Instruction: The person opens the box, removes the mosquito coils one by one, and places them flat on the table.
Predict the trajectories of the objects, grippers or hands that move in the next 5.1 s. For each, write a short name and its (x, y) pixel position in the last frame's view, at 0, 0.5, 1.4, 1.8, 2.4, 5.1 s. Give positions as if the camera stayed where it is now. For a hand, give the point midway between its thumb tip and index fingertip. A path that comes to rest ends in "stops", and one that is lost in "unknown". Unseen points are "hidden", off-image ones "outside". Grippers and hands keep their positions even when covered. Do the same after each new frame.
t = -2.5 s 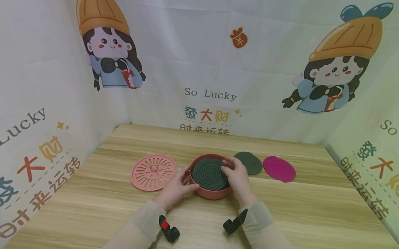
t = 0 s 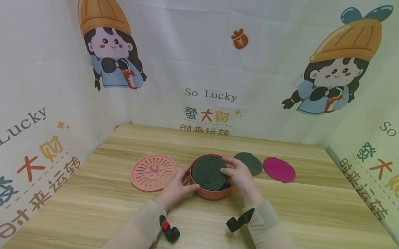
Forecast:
dark green mosquito coil: (209, 173) (209, 173) (213, 168) (229, 159) (272, 157) hidden
right hand: (215, 161) (216, 161) (221, 159) (235, 154) (275, 155) unknown

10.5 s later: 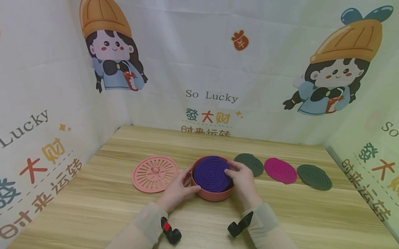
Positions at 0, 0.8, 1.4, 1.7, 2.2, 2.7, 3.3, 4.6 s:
purple mosquito coil: (213, 175) (212, 174) (212, 173) (211, 173) (211, 173) (213, 172) (217, 168) (251, 175)
right hand: (220, 162) (218, 163) (218, 163) (218, 163) (218, 163) (220, 162) (226, 160) (256, 168)

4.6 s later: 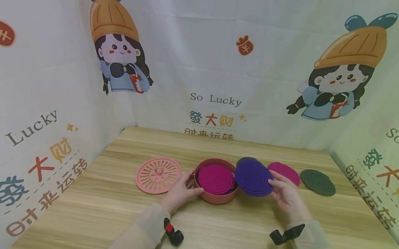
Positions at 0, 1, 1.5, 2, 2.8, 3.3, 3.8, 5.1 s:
purple mosquito coil: (254, 178) (264, 194) (260, 198) (260, 197) (259, 197) (258, 197) (256, 198) (261, 199)
right hand: (259, 172) (266, 183) (259, 186) (262, 186) (262, 185) (262, 185) (263, 184) (229, 162)

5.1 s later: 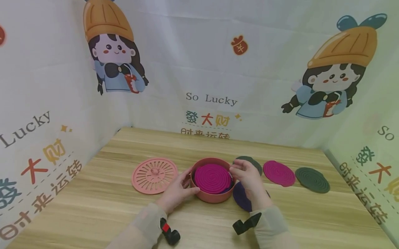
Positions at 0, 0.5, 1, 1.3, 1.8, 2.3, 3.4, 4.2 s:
right hand: (225, 162) (219, 163) (215, 162) stops

